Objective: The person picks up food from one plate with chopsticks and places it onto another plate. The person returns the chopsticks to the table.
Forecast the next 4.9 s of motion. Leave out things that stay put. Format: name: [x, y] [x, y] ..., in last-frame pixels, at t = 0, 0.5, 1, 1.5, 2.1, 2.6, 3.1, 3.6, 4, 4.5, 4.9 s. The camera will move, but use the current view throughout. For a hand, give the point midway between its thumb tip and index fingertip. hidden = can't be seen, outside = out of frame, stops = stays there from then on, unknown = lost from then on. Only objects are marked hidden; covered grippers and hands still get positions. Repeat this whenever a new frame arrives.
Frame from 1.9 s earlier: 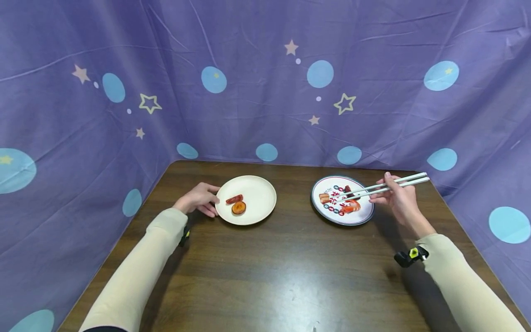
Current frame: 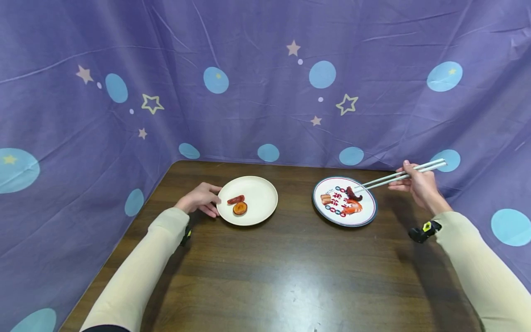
pair of pale green chopsticks: [399, 177] [396, 177] [395, 177] [388, 178] [383, 178] [384, 178] [383, 177] [384, 177] [381, 178] [375, 177] [371, 176]
dark red octopus tentacle: [353, 195] [353, 195] [353, 195] [350, 194] [347, 193] [347, 192] [347, 192] [347, 191] [343, 191] [342, 193] [339, 193]
right hand: [395, 166] [390, 167] [389, 167] [383, 169] [376, 169] [376, 170] [377, 168] [381, 169] [377, 170] [371, 169] [368, 167]

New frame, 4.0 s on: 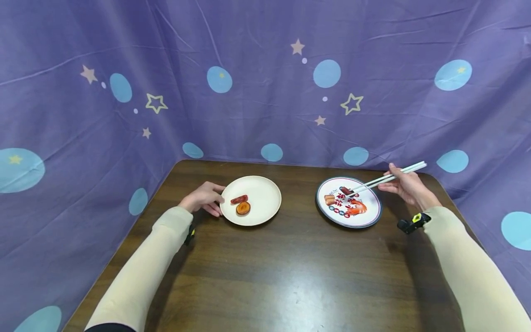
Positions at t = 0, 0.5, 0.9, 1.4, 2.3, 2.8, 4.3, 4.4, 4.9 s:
pair of pale green chopsticks: [386, 179] [380, 177] [376, 177] [370, 173] [348, 171] [342, 172] [319, 174] [317, 174] [311, 171]
dark red octopus tentacle: [348, 192] [346, 194] [343, 194] [336, 193] [318, 192] [311, 193] [289, 195] [288, 195] [280, 193]
right hand: [382, 170] [376, 170] [373, 168] [363, 164] [343, 161] [336, 162] [314, 163] [312, 163] [305, 161]

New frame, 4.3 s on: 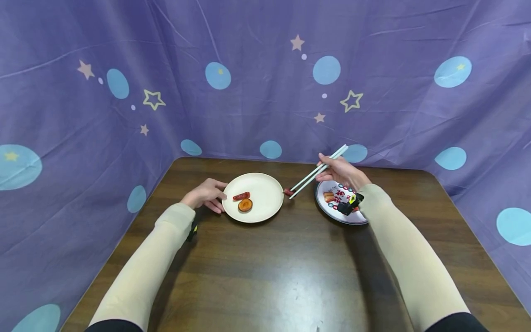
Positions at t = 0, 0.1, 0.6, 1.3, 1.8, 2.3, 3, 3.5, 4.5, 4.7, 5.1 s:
pair of pale green chopsticks: [319, 172] [317, 172] [310, 168] [300, 170] [295, 174] [289, 177] [286, 177] [283, 176] [282, 176] [284, 175] [289, 174]
dark red octopus tentacle: [289, 193] [287, 193] [280, 190] [271, 192] [265, 194] [260, 196] [257, 196] stops
right hand: [313, 160] [311, 160] [304, 159] [295, 161] [289, 164] [284, 165] [280, 167] [276, 166] [276, 165] [278, 164] [282, 164]

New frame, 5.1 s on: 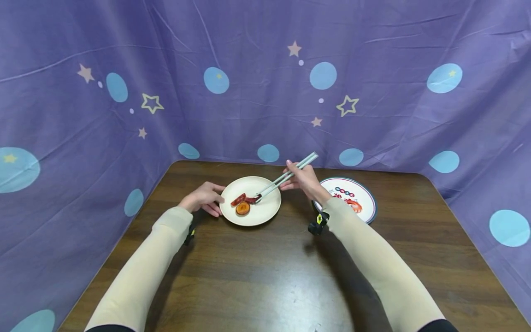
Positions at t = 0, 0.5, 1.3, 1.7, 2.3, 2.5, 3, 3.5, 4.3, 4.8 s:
pair of pale green chopsticks: [286, 177] [291, 174] [298, 175] [303, 175] [314, 172] [315, 173] [322, 175] [332, 175] [347, 179] [359, 183]
right hand: [280, 167] [284, 166] [294, 166] [298, 166] [308, 165] [311, 164] [318, 166] [327, 167] [344, 170] [357, 174]

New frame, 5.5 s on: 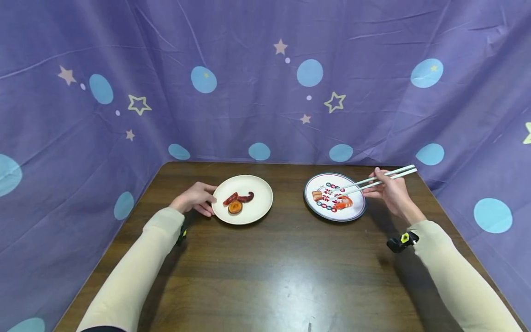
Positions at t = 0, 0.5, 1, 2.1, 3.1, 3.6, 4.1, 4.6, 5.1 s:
pair of pale green chopsticks: [375, 182] [382, 188] [385, 188] [381, 181] [372, 180] [370, 176] [366, 169] [362, 167] [358, 165]
orange shrimp: [343, 203] [343, 203] [343, 203] [342, 204] [335, 203] [333, 201] [331, 196] [328, 192] [324, 191]
right hand: [367, 173] [376, 178] [378, 179] [371, 174] [360, 174] [359, 170] [356, 164] [353, 161] [348, 159]

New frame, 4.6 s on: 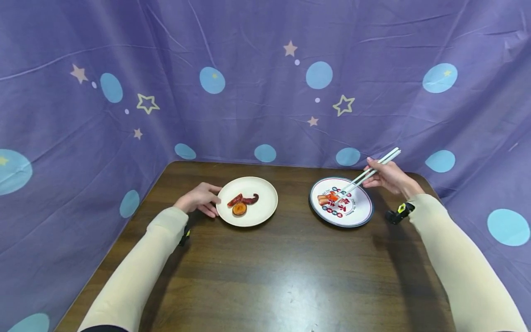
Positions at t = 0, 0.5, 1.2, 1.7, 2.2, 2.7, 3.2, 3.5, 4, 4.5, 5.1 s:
pair of pale green chopsticks: [370, 172] [365, 169] [358, 167] [349, 169] [339, 170] [329, 170] [318, 170] [313, 170] [303, 171] [293, 174] [283, 179]
orange shrimp: [334, 196] [330, 195] [322, 193] [315, 191] [306, 192] [296, 191] [285, 192] [280, 193] [271, 194] [263, 199] [256, 208]
right hand: [360, 165] [356, 163] [349, 161] [341, 160] [333, 160] [322, 160] [312, 159] [306, 160] [297, 161] [286, 165] [275, 170]

